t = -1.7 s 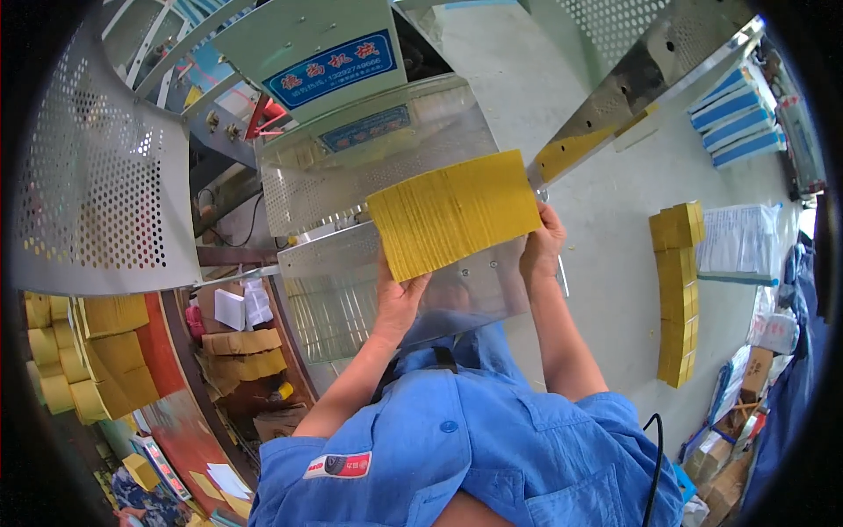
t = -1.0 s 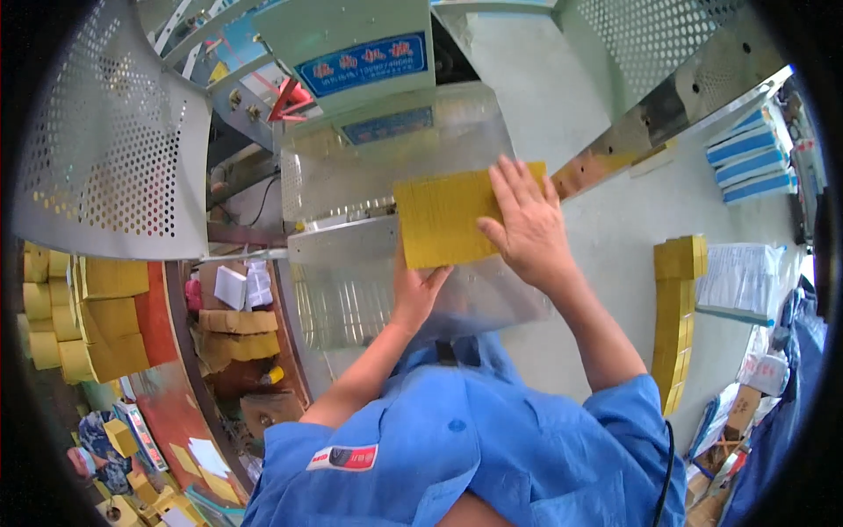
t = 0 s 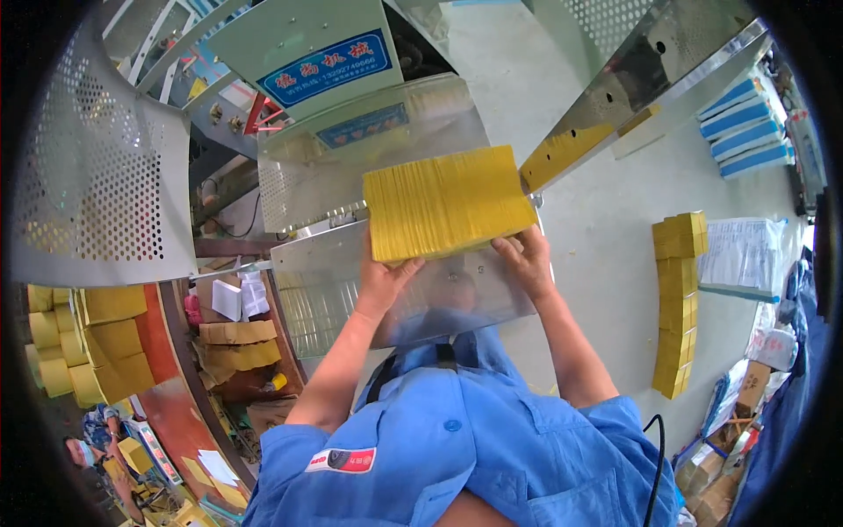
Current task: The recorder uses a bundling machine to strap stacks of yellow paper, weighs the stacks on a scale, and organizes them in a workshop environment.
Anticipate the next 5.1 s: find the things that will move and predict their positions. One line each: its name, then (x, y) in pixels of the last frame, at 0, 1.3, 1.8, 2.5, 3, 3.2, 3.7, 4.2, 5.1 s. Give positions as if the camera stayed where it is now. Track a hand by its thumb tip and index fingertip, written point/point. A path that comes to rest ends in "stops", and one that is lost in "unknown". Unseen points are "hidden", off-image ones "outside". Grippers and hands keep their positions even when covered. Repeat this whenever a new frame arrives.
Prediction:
yellow paper stack: (448, 204) (425, 270) (436, 221) (437, 193) (438, 192) (436, 191) (431, 193) (409, 232) (416, 236)
left hand: (419, 257)/(403, 229) (346, 278)/(375, 263) (369, 225)/(380, 205) (385, 203)/(379, 179) (385, 205)/(386, 188) (389, 204)/(390, 186) (383, 200)/(387, 184) (364, 256)/(368, 261) (330, 244)/(358, 228)
right hand: (495, 244)/(505, 213) (497, 253)/(486, 229) (495, 211)/(494, 179) (488, 188)/(486, 163) (489, 188)/(488, 168) (486, 185)/(478, 168) (481, 185)/(474, 170) (465, 210)/(467, 209) (494, 193)/(491, 170)

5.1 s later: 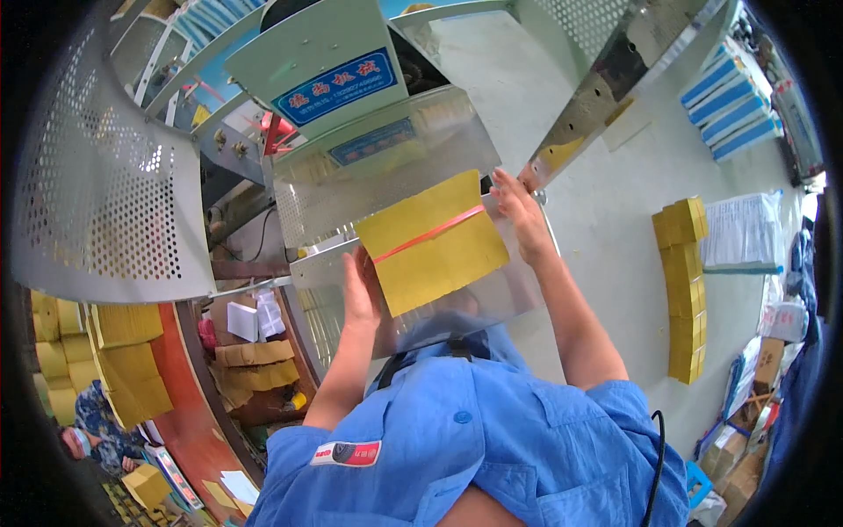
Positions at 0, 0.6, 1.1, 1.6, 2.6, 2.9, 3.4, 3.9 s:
yellow paper stack: (432, 242) (471, 321) (625, 372) (682, 330) (690, 272) (686, 271) (685, 264) hidden
left hand: (351, 253)/(376, 237) (436, 311)/(438, 300) (653, 349)/(648, 348) (708, 290)/(699, 299) (703, 256)/(696, 243) (698, 260)/(696, 241) (688, 272)/(678, 258) (667, 317)/(653, 311)
right hand: (504, 193)/(499, 173) (550, 316)/(540, 297) (653, 394)/(651, 379) (700, 357)/(691, 345) (703, 286)/(694, 283) (696, 285)/(687, 284) (691, 297)/(684, 299) (676, 290)/(669, 291)

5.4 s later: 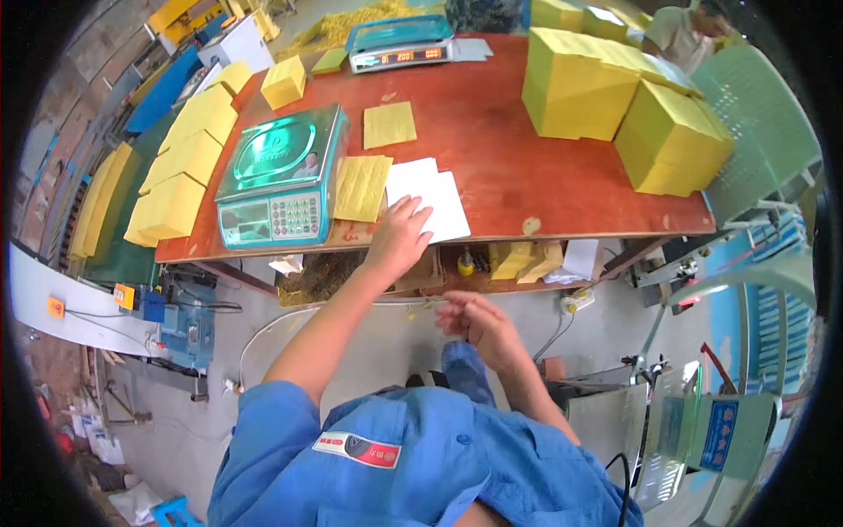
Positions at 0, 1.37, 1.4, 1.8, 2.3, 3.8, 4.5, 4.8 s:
white paper sheet: (424, 195) (420, 191) (420, 191) (416, 199) (412, 198) (412, 177) (553, 46) (548, 50)
white paper sheet: hidden (421, 189) (421, 189) (427, 184) (421, 176) (442, 175) (559, 177) (555, 178)
left hand: (427, 230)/(428, 208) (417, 185)/(418, 193) (417, 186)/(418, 193) (409, 194)/(410, 184) (415, 190)/(414, 190) (402, 177)/(389, 137) (533, 38)/(528, 32) (530, 39)/(526, 33)
right hand: (468, 306)/(446, 298) (435, 191)/(428, 182) (436, 190)/(429, 182) (435, 198)/(430, 189) (423, 203)/(420, 188) (451, 178)/(463, 187) (576, 187)/(581, 172) (572, 188)/(577, 173)

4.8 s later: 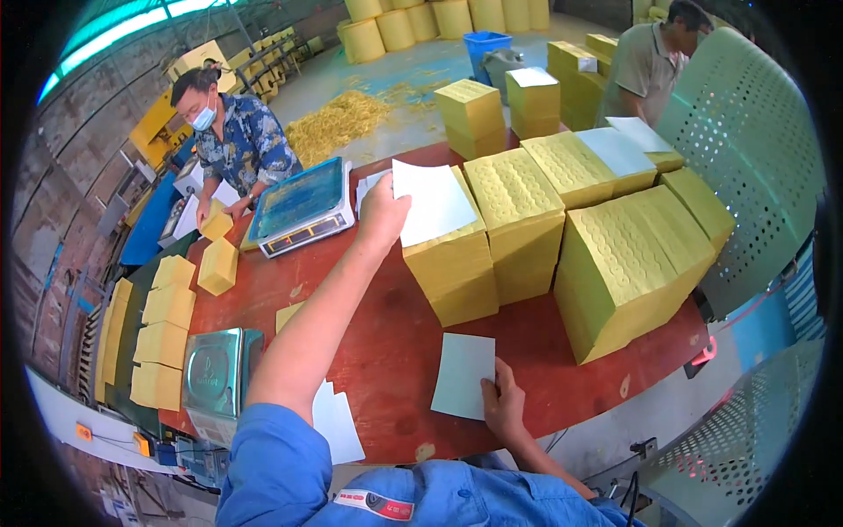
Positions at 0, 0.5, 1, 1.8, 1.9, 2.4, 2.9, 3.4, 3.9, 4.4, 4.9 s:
yellow paper stack: (448, 253) (448, 253) (448, 253) (444, 369) (428, 422) (422, 442) outside outside outside outside outside
white paper sheet: (433, 202) (435, 202) (435, 206) (434, 363) (423, 419) (407, 431) outside outside outside outside outside
white paper sheet: (464, 375) (462, 378) (460, 379) (469, 451) (468, 473) (453, 472) outside outside outside outside hidden
left hand: (407, 195)/(405, 182) (418, 202)/(392, 159) (411, 180)/(387, 149) (453, 334)/(468, 300) (438, 394)/(465, 359) (412, 414)/(427, 366) outside outside outside outside outside
right hand: (487, 381)/(493, 359) (486, 384)/(491, 361) (483, 384)/(485, 372) (494, 440)/(482, 427) (489, 472)/(475, 458) (461, 473)/(461, 455) outside outside outside outside unknown

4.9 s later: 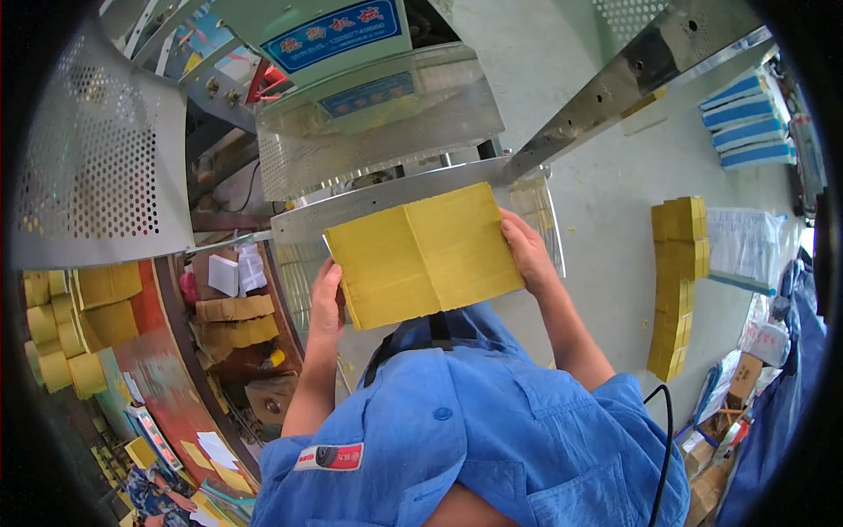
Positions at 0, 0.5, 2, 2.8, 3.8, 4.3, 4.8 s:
yellow paper stack: (424, 256) (431, 237) (451, 186) (432, 195) (439, 229) (431, 227) (424, 160)
white paper sheet: (329, 250) hidden hidden (330, 218) hidden hidden hidden
left hand: (334, 268)/(349, 254) (356, 274)/(351, 241) (420, 247)/(408, 227) (384, 227)/(379, 216) (347, 223)/(369, 226) (351, 232)/(378, 215) (353, 164)/(366, 150)
right hand: (505, 223)/(490, 213) (521, 212)/(503, 195) (430, 220)/(436, 150) (510, 203)/(512, 176) (522, 201)/(508, 200) (504, 204)/(493, 181) (498, 135)/(485, 127)

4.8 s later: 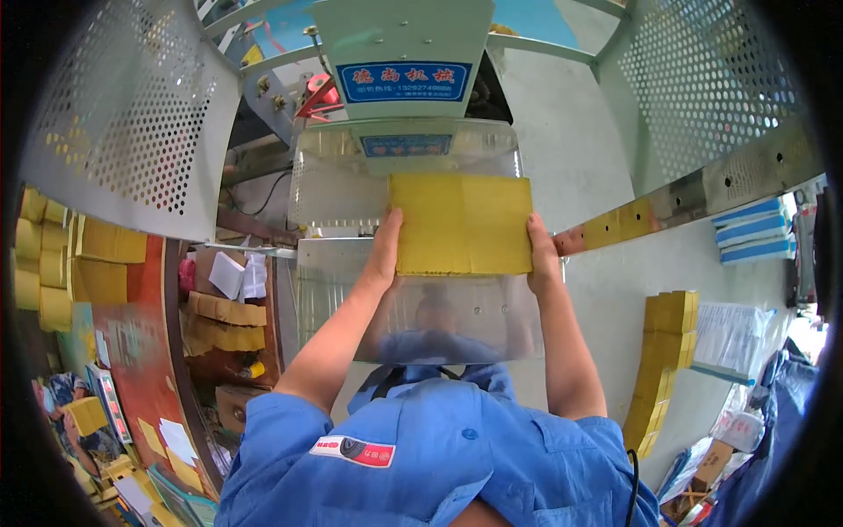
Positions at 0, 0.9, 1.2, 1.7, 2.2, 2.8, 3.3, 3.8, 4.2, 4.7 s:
yellow paper stack: (461, 225) (464, 221) (470, 220) (466, 219) (446, 297) (452, 299) (443, 307) (474, 318) (567, 391) (640, 436)
white paper sheet: hidden hidden hidden hidden (514, 283) (513, 290) (512, 295) (516, 313) hidden hidden
left hand: (397, 212)/(409, 201) (409, 217)/(416, 206) (422, 215)/(427, 208) (416, 215)/(422, 206) (400, 306)/(386, 306) (384, 276)/(412, 273) (380, 265)/(402, 265) (491, 294)/(506, 294) (608, 357)/(605, 357) (674, 411)/(664, 414)
right hand: (532, 219)/(521, 208) (530, 212)/(515, 205) (530, 213)/(513, 209) (525, 214)/(508, 209) (508, 287)/(503, 289) (522, 288)/(519, 295) (512, 305)/(505, 299) (520, 322)/(512, 318) (576, 404)/(575, 393) (628, 454)/(626, 445)

